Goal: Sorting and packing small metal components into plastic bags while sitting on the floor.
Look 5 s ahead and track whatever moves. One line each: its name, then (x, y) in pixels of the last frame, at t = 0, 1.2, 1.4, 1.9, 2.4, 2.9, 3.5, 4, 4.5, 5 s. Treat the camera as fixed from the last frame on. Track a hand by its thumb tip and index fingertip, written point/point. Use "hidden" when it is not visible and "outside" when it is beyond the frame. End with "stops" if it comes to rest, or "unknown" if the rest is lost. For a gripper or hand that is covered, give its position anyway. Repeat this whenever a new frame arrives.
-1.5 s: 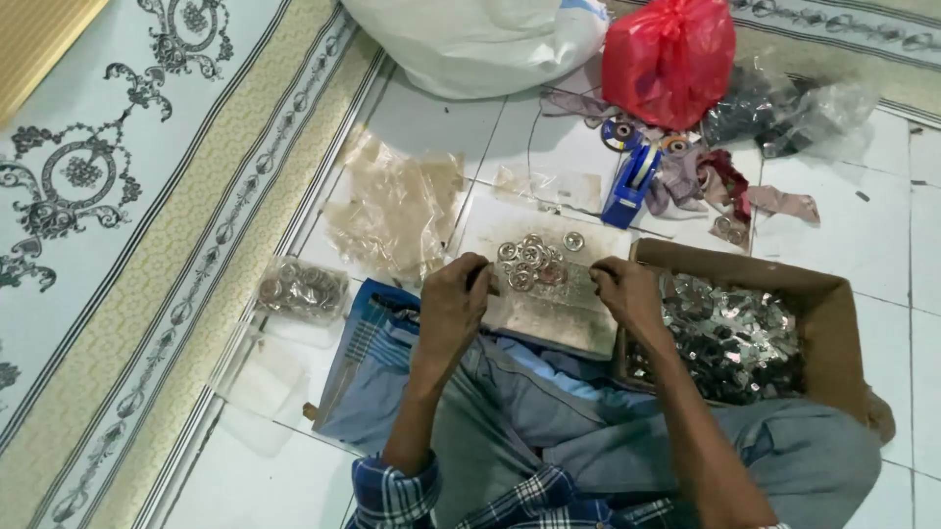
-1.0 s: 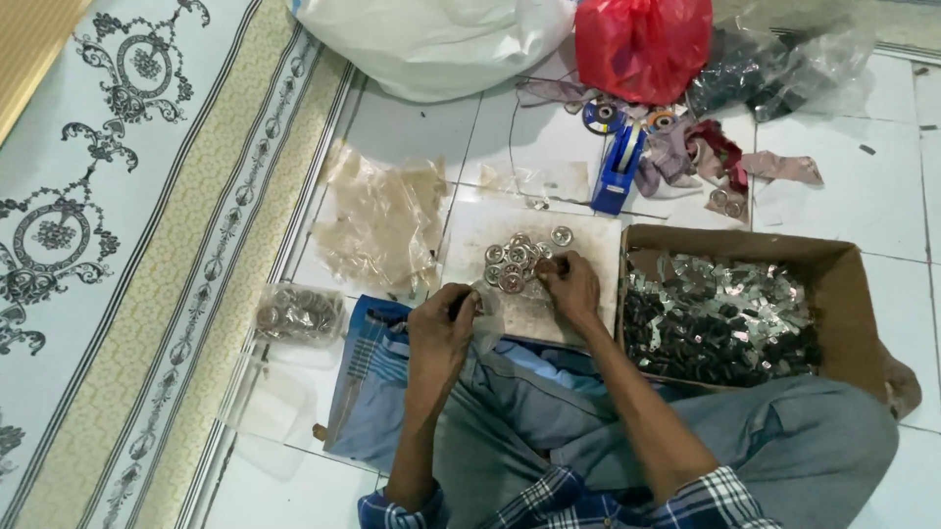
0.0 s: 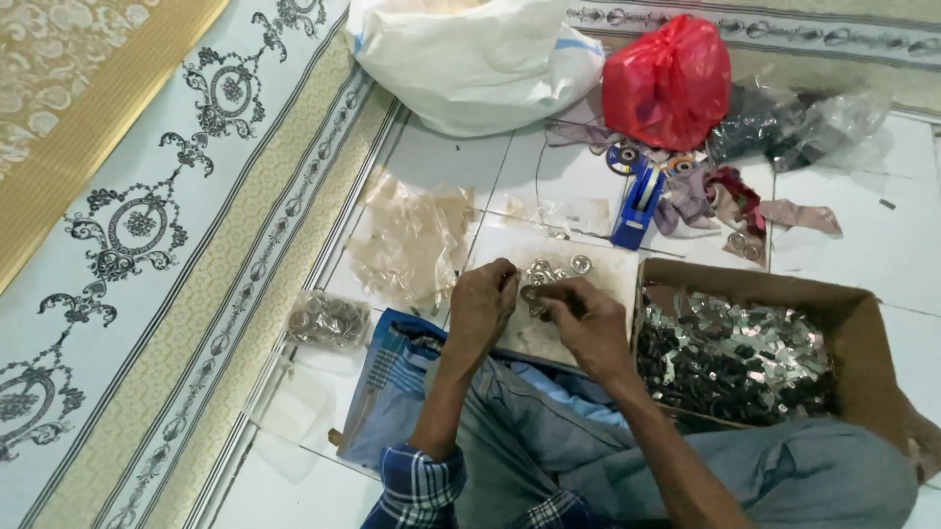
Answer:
small clear plastic bag: (518, 306) (492, 327) (494, 323) (497, 329) (511, 334) (531, 330) (535, 321) (493, 319) (501, 326) (529, 336)
bunch of silver metal rings: hidden (572, 298) (587, 269) (593, 280) (581, 315) (546, 313) hidden hidden hidden hidden
bunch of silver metal rings: hidden hidden hidden hidden hidden hidden hidden (573, 310) (581, 310) (542, 322)
left hand: (518, 278)/(516, 277) (469, 302)/(474, 307) (471, 306)/(470, 299) (485, 299)/(487, 305) (501, 304)/(505, 310) (531, 295)/(529, 297) (532, 300)/(532, 302) (485, 297)/(488, 301) (494, 300)/(497, 302) (530, 304)/(532, 303)
right hand: (546, 306)/(541, 289) (569, 310)/(571, 300) (591, 281)/(586, 278) (597, 287)/(603, 273) (587, 314)/(592, 309) (557, 320)/(556, 311) (540, 304)/(543, 301) (581, 318)/(584, 299) (577, 314)/(587, 306) (539, 325)/(541, 320)

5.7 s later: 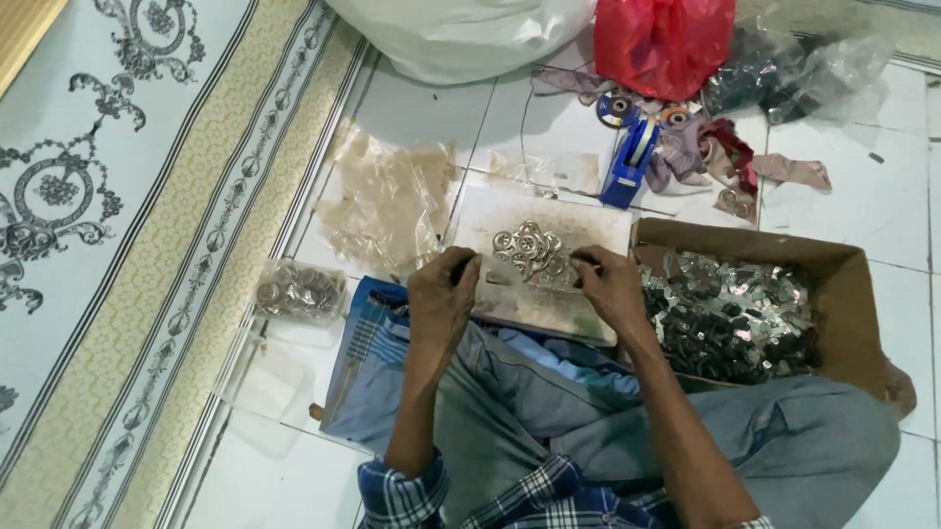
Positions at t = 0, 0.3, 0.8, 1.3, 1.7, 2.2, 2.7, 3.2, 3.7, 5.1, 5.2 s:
small clear plastic bag: (497, 284) (491, 292) (492, 297) (497, 297) (499, 302) (511, 289) (535, 291) (495, 286) (493, 291) (522, 281) (527, 285)
bunch of silver metal rings: hidden (562, 270) (558, 266) (565, 266) (542, 244) (573, 251) hidden hidden hidden hidden hidden
bunch of silver metal rings: hidden hidden hidden hidden hidden hidden hidden hidden (540, 246) (590, 260) (573, 262)
left hand: (477, 260)/(480, 261) (464, 269)/(470, 274) (470, 272)/(476, 279) (468, 272)/(476, 279) (475, 276)/(480, 283) (514, 264)/(513, 266) (537, 262)/(538, 264) (469, 257)/(473, 256) (463, 268)/(468, 273) (526, 262)/(524, 261) (526, 261)/(526, 260)
right hand: (576, 261)/(572, 255) (554, 281)/(560, 264) (560, 280)/(556, 258) (562, 279)/(571, 263) (547, 251)/(547, 237) (577, 251)/(578, 255) (547, 286)/(545, 280) (586, 245)/(581, 241) (546, 254)/(548, 233) (601, 259)/(590, 257) (587, 263)/(579, 260)

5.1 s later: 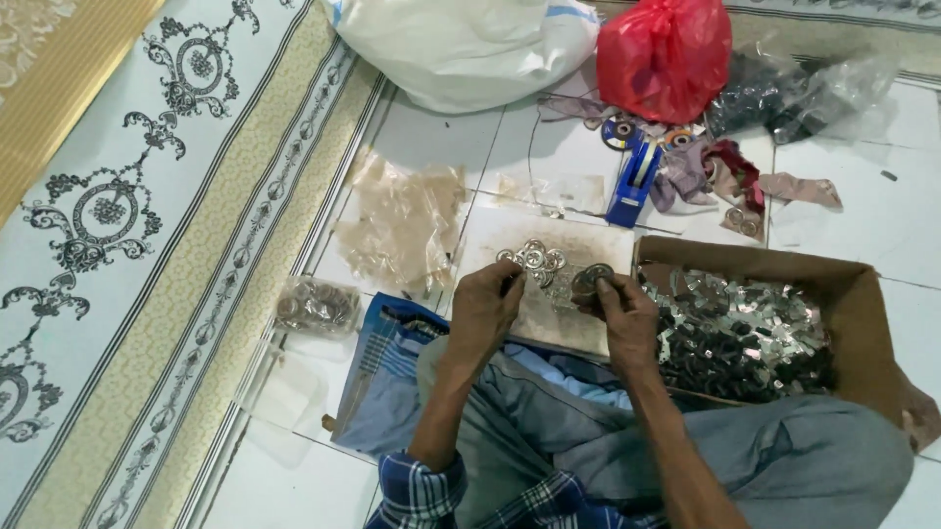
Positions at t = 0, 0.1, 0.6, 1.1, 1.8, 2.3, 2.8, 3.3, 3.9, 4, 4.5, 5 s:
small clear plastic bag: (523, 301) (528, 305) (525, 308) (514, 300) (495, 322) (503, 322) (528, 315) (523, 329) (522, 306) (535, 328) (522, 315) (522, 311)
bunch of silver metal rings: hidden hidden hidden hidden (525, 283) (583, 302) (587, 300) hidden hidden hidden hidden hidden
left hand: (526, 283)/(525, 282) (526, 282)/(527, 281) (519, 282)/(524, 280) (502, 273)/(503, 273) (468, 312)/(472, 318) (495, 304)/(496, 305) (522, 302)/(522, 302) (528, 309)/(526, 312) (511, 281)/(513, 283) (525, 310)/(527, 308) (532, 338)/(532, 329) (531, 338)/(532, 331)
right hand: (601, 279)/(591, 278) (586, 284)/(579, 281) (546, 304)/(526, 301) (542, 310)/(508, 303) (523, 300)/(523, 276) (588, 298)/(592, 295) (597, 297)/(597, 295) (534, 326)/(523, 316) (534, 322)/(522, 304) (545, 344)/(536, 332) (552, 268)/(556, 263) (545, 274)/(549, 251)

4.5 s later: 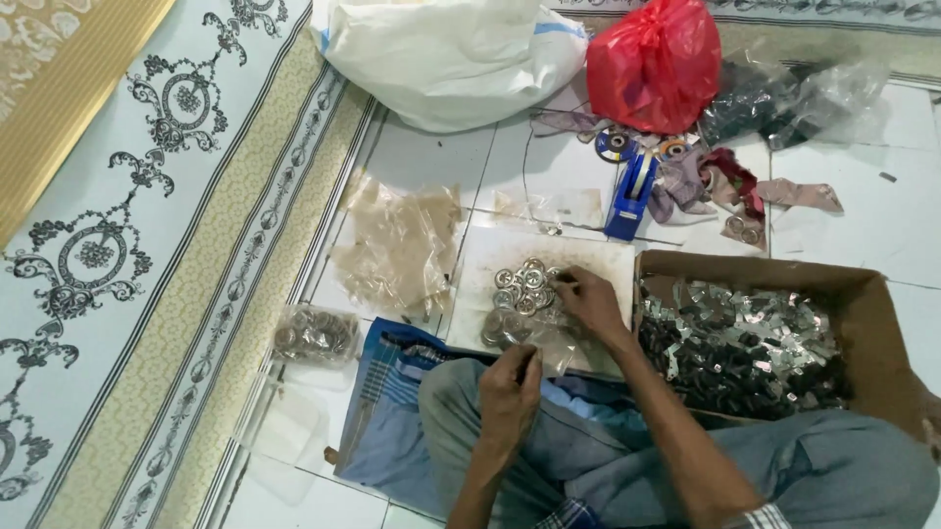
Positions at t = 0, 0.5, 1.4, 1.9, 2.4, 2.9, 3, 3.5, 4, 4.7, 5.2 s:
small clear plastic bag: (526, 336) (525, 333) (517, 329) (510, 337) (511, 338) (517, 344) (519, 343) (515, 351) (517, 349) (513, 352) (509, 338)
bunch of silver metal rings: (557, 279) (542, 280) (569, 296) (562, 352) hidden hidden hidden hidden hidden hidden hidden
bunch of silver metal rings: hidden hidden hidden hidden hidden hidden hidden (570, 303) (563, 312) (547, 309) (581, 307)
left hand: (537, 360)/(537, 350) (536, 360)/(537, 353) (522, 362)/(518, 353) (529, 365)/(527, 356) (534, 368)/(528, 357) (523, 388)/(519, 376) (526, 389)/(520, 380) (522, 397)/(520, 387) (525, 397)/(522, 385) (525, 396)/(523, 386) (517, 340)/(516, 335)
right hand: (553, 285)/(556, 279) (545, 291)/(548, 267) (577, 295)/(573, 281) (579, 363)/(576, 345) (563, 393)/(543, 351) (549, 319)/(546, 299) (526, 309)/(532, 277) (572, 306)/(576, 292) (562, 314)/(563, 302) (552, 320)/(545, 296) (577, 305)/(574, 302)

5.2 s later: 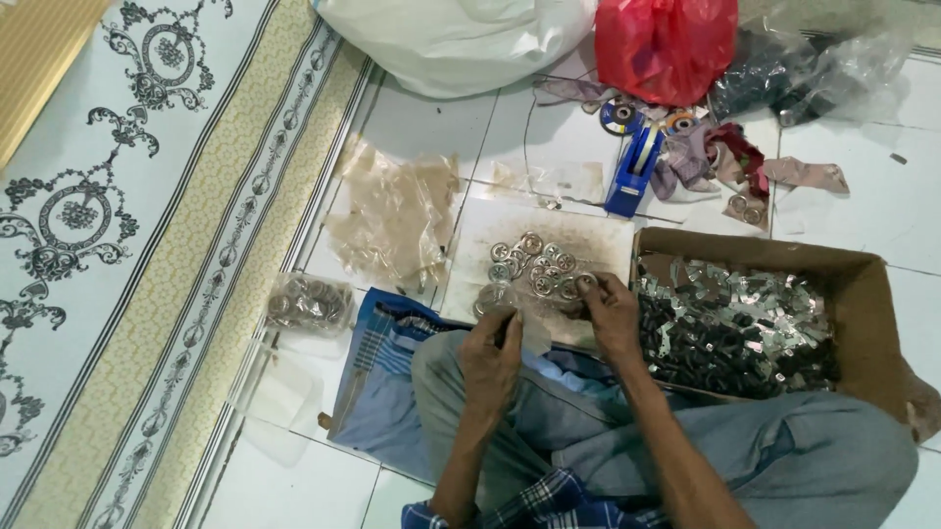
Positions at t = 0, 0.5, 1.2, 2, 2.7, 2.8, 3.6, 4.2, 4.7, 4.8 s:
small clear plastic bag: (510, 313) (516, 305) (509, 290) (515, 289) (518, 280) (517, 281) (507, 305) (507, 298) (507, 307) (506, 308)
bunch of silver metal rings: hidden hidden hidden (563, 274) (571, 255) (531, 264) hidden hidden hidden hidden
left hand: (518, 315)/(517, 310) (519, 296)/(520, 295) (511, 264)/(505, 282) (505, 279)/(510, 281) (507, 274)/(506, 268) (505, 277)/(504, 269) (484, 288)/(490, 290) (485, 289)/(491, 293) (480, 293)/(488, 297) (480, 295)/(485, 298)
right hand: (581, 281)/(578, 278) (547, 313)/(541, 297) (529, 288)/(523, 288) (554, 295)/(566, 261) (580, 259)/(589, 250) (537, 265)/(547, 255) (580, 274)/(582, 251) (582, 279)/(583, 259) (560, 269)/(563, 259) (567, 286)/(558, 266)

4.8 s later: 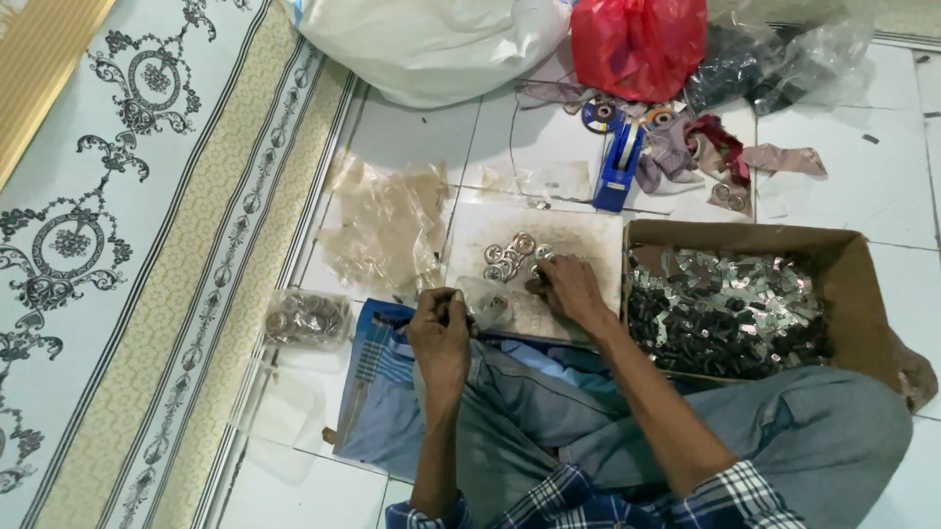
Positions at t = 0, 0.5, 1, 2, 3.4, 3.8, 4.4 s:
small clear plastic bag: (485, 306) (489, 295) (478, 295) (479, 305) (466, 316) (471, 326) (468, 328)
bunch of silver metal rings: (540, 269) (504, 266) hidden hidden hidden hidden hidden
bunch of silver metal rings: hidden hidden hidden hidden hidden (512, 258) (559, 275)
left hand: (458, 294)/(464, 297) (472, 279)/(480, 281) (454, 288)/(462, 290) (446, 299)/(457, 304) (429, 310)/(442, 312) (438, 334)/(440, 327) (440, 332)/(440, 327)
right hand: (548, 280)/(538, 260) (504, 276)/(512, 266) (552, 238)/(544, 229) (549, 276)/(561, 263) (541, 254)/(534, 252) (516, 266)/(505, 243) (562, 290)/(557, 263)

